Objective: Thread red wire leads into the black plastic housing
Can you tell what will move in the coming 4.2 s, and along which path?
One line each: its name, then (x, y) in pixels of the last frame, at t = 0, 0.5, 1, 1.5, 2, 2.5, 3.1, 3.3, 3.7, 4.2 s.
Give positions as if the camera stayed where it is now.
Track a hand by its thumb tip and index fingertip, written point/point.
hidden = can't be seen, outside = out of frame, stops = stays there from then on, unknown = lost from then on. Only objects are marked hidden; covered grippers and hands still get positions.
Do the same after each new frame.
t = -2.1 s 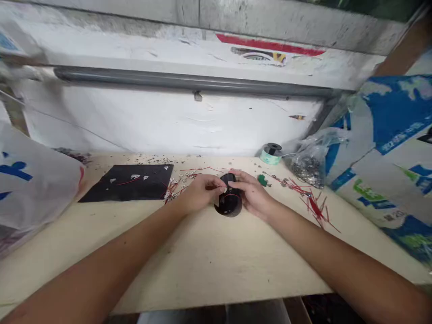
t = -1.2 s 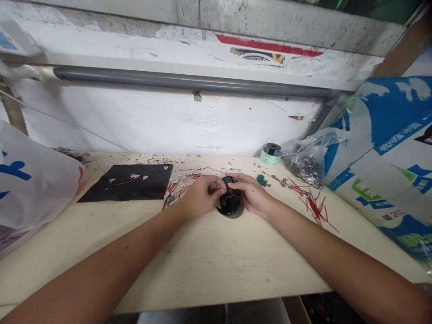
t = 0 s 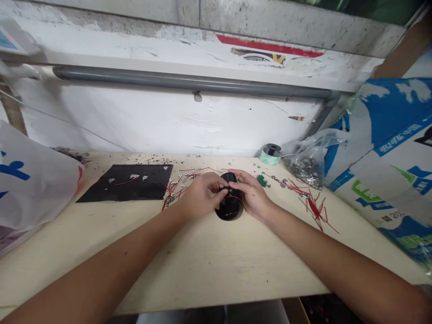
right hand: (230, 183)/(230, 171) (232, 178)/(232, 165) (228, 184)/(227, 167) (227, 185)/(228, 169) (226, 184)/(226, 169) (228, 182)/(226, 168) (226, 189)/(223, 171) (226, 189)/(223, 170) (226, 192)/(225, 172) (229, 179)/(232, 170)

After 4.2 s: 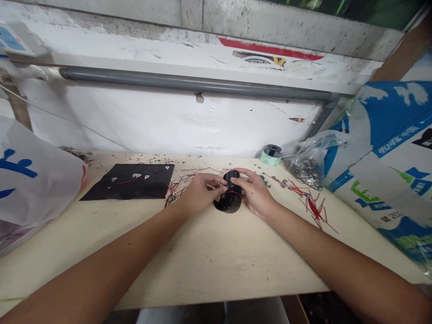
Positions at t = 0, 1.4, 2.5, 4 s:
left hand: (228, 189)/(228, 185) (225, 176)/(226, 173) (226, 191)/(231, 185) (226, 190)/(230, 184)
right hand: (230, 178)/(233, 170) (233, 177)/(231, 166) (227, 190)/(224, 170) (228, 189)/(223, 171)

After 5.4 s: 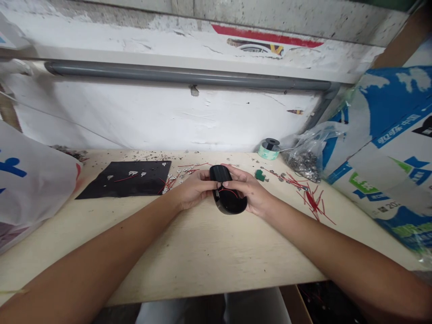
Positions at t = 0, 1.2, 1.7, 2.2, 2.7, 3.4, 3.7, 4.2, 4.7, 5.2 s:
black plastic housing: (227, 190) (226, 181) (229, 181) (232, 179) (233, 178) (234, 174) (235, 172) (236, 172) (239, 169) (241, 169)
red wire lead with metal terminals: (228, 190) (229, 183) (230, 183) (233, 182) (234, 181) (235, 177) (235, 176) (232, 176) (231, 180) (227, 177)
left hand: (225, 186)/(226, 179) (220, 179)/(226, 177) (221, 185)/(230, 183) (226, 188)/(234, 188) (227, 188)/(236, 186) (219, 180)/(225, 172) (217, 179)/(224, 171) (224, 187)/(233, 183) (221, 178)/(221, 181) (210, 177)/(210, 182)
right hand: (223, 185)/(219, 167) (229, 171)/(234, 153) (231, 172)/(236, 155) (235, 171)/(242, 155) (236, 171)/(243, 155) (239, 166)/(246, 153) (240, 165)/(250, 151) (238, 166)/(247, 149) (243, 163)/(253, 146) (247, 162)/(254, 149)

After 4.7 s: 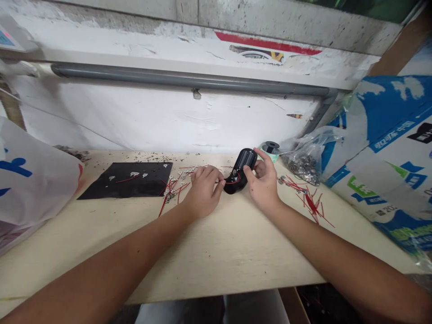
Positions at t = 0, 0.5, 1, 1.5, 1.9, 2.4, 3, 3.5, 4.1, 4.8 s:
black plastic housing: (240, 171) (242, 171) (237, 175) (235, 177) (241, 172) (242, 172) (242, 172) (238, 176) (235, 177) (234, 179)
red wire lead with metal terminals: (232, 182) (228, 179) (224, 177) (226, 180) (229, 179) (227, 179) (226, 182) (225, 182) (224, 180) (227, 184)
left hand: (223, 180)/(223, 183) (211, 179)/(211, 184) (223, 180)/(224, 176) (222, 182)/(225, 183) (218, 182)/(219, 173) (222, 184)/(224, 177) (224, 184)/(228, 186) (222, 183)/(225, 187) (221, 181)/(223, 185) (223, 184)/(225, 189)
right hand: (244, 166)/(254, 149) (248, 164)/(254, 152) (235, 172)/(249, 154) (233, 174)/(246, 155) (239, 169)/(255, 151) (240, 169)/(256, 151) (239, 170)/(255, 152) (235, 172)/(251, 153) (233, 174)/(249, 155) (234, 172)/(246, 157)

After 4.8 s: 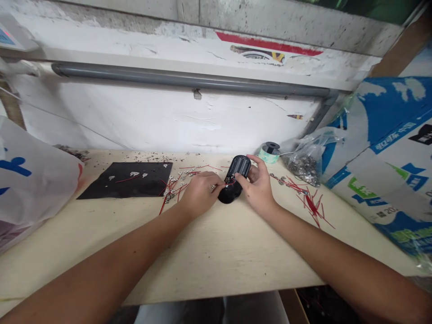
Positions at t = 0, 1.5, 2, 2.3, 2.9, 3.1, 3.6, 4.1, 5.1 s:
black plastic housing: (234, 179) (233, 180) (232, 181) (232, 181) (233, 179) (231, 182) (226, 188) (232, 181) (232, 183)
left hand: (223, 184)/(225, 189) (220, 188)/(226, 182) (217, 183)/(223, 183) (218, 184)/(222, 181) (225, 188)/(225, 186) (224, 182)/(225, 186) (222, 171)/(219, 175) (224, 185)/(222, 176) (221, 184)/(227, 180)
right hand: (235, 173)/(246, 157) (233, 175)/(244, 157) (231, 176)/(243, 158) (231, 176)/(242, 157) (232, 175)/(243, 157) (231, 176)/(242, 157) (226, 180)/(234, 162) (234, 173)/(243, 159) (232, 175)/(241, 160)

